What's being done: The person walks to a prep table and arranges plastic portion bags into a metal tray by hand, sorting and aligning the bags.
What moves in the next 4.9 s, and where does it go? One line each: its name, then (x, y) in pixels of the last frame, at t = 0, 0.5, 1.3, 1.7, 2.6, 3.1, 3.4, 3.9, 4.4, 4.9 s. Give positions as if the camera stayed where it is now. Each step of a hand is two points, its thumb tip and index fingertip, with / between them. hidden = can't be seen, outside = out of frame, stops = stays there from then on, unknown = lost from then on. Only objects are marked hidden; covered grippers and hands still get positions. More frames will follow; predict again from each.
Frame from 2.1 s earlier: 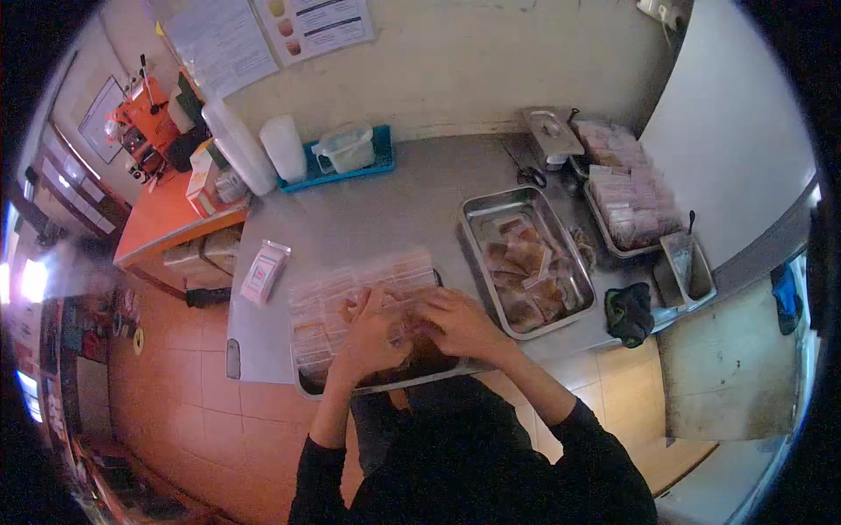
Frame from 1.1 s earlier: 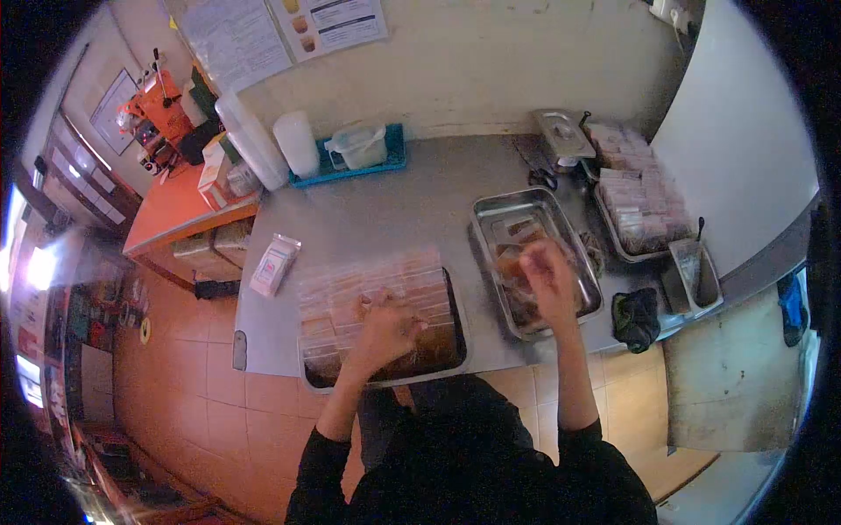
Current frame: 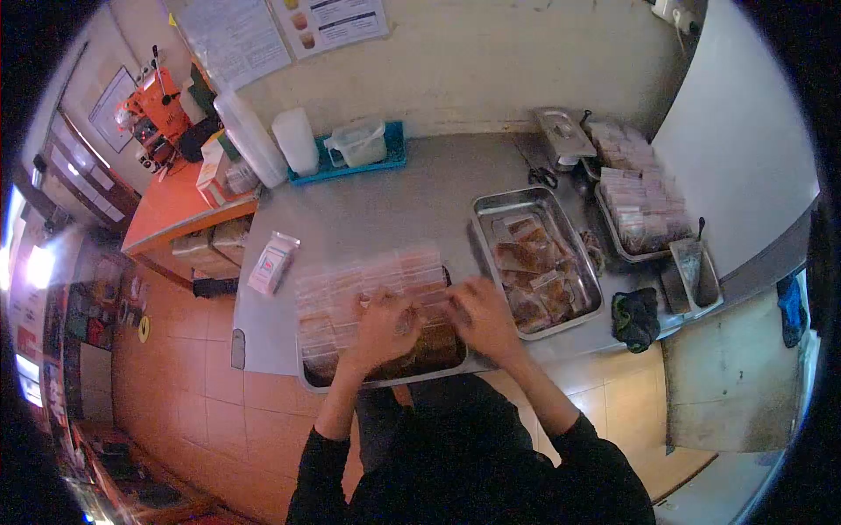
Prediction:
clear bag of brown filling: hidden (512, 262) (478, 326) (436, 342) (435, 338) (436, 338) (436, 338) (436, 338) (436, 338) hidden
clear bag of brown filling: hidden hidden hidden hidden hidden hidden (559, 293) (558, 288) (538, 314) (436, 360)
left hand: (416, 323)/(416, 309) (418, 325)/(420, 312) (421, 322)/(429, 299) (419, 329)/(426, 321) (417, 320)/(421, 318) (423, 320)/(421, 317) (424, 325)/(425, 313) (416, 325)/(415, 310) (421, 329)/(419, 299) (419, 326)/(419, 300)
right hand: (452, 307)/(452, 293) (506, 266)/(504, 244) (486, 302)/(493, 300) (441, 329)/(447, 319) (431, 369)/(437, 366) (436, 368)/(443, 364) (447, 358)/(452, 353) (556, 290)/(552, 270) (544, 307)/(545, 303) (436, 346)/(438, 339)

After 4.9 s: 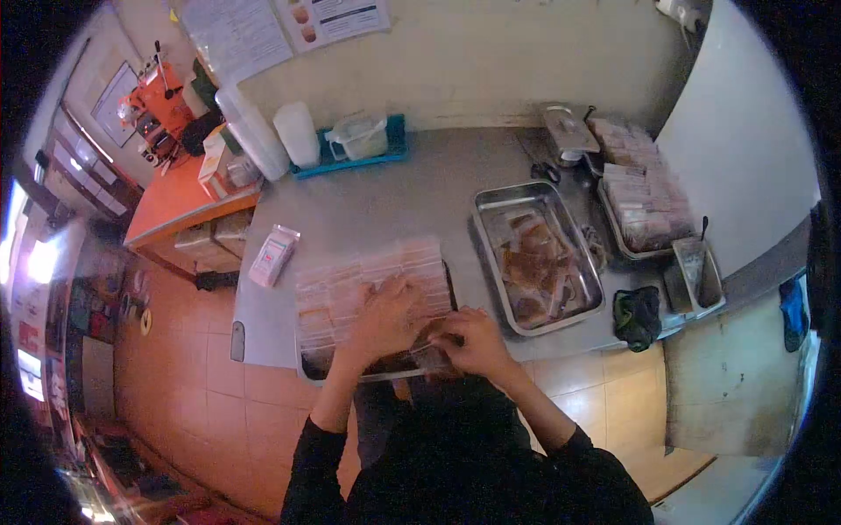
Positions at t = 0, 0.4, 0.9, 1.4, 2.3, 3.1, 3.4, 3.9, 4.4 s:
clear bag of brown filling: (434, 354) (436, 346) (431, 339) (433, 335) (433, 338) hidden hidden hidden hidden
left hand: (417, 320)/(418, 294) (421, 330)/(428, 303) (416, 319)/(424, 308) (418, 317)/(414, 312) (293, 348)/(280, 337) (314, 358)/(309, 354) (316, 353)/(309, 346) stops
right hand: (434, 340)/(436, 333) (443, 327)/(446, 319) (434, 344)/(440, 336) (427, 371)/(434, 363) (465, 346)/(469, 325) (336, 338)/(320, 324) (330, 332)/(317, 314) (329, 332)/(322, 322) (320, 330)/(308, 319)

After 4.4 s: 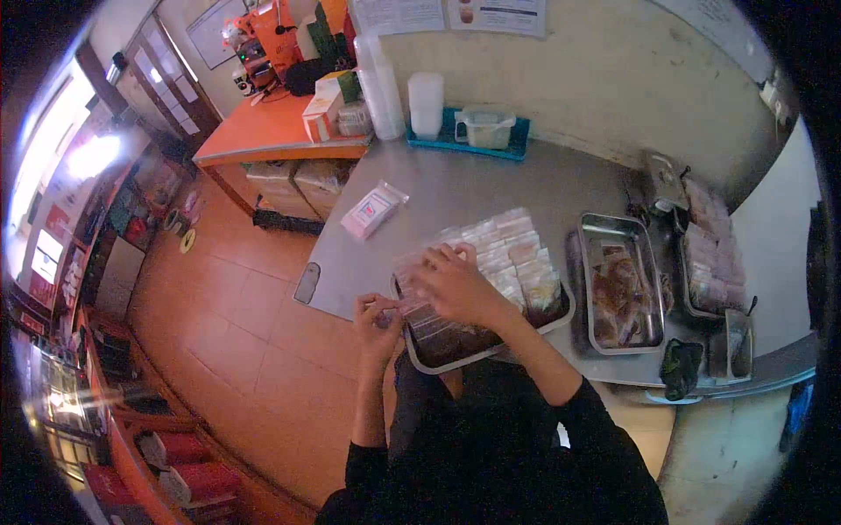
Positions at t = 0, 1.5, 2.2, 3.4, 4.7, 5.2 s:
clear bag of brown filling: hidden hidden (609, 294) (446, 343) (449, 302) (449, 302)
left hand: (402, 314)/(396, 306) (416, 324)/(408, 325) (417, 322)/(411, 325) (425, 335)/(423, 332) (412, 352)/(401, 340) (457, 345)/(454, 331)
right hand: (423, 293)/(415, 279) (555, 287)/(555, 267) (612, 281)/(616, 276) (450, 332)/(449, 322) (563, 308)/(570, 280) (567, 318)/(577, 298)

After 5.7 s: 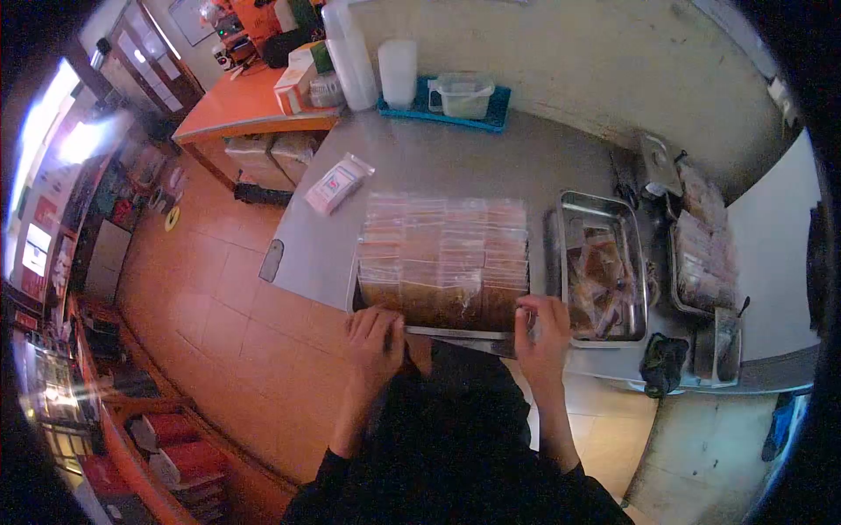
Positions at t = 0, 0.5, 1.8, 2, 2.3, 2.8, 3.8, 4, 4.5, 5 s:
metal tray with rows of portion bags: (443, 269) (454, 263) (442, 270) (439, 258) (440, 248) stops
clear bag of brown filling: hidden hidden hidden hidden hidden (608, 302) (604, 260) (530, 301) (451, 292) (454, 281)
left hand: (399, 323)/(396, 314) (397, 328)/(392, 320) (416, 336)/(420, 324) (411, 319)/(412, 308) (424, 314)/(418, 283) (433, 299)/(427, 265) (443, 266)/(453, 256) (440, 261)/(453, 251) (446, 264)/(455, 250) (447, 259)/(458, 240)
right hand: (523, 312)/(526, 303) (387, 281)/(386, 262) (534, 305)/(538, 284) (526, 299)/(531, 280) (524, 290)/(533, 270) (611, 299)/(612, 288) (614, 257)/(614, 257) (550, 286)/(550, 285) (468, 277)/(469, 260) (442, 308)/(445, 290)

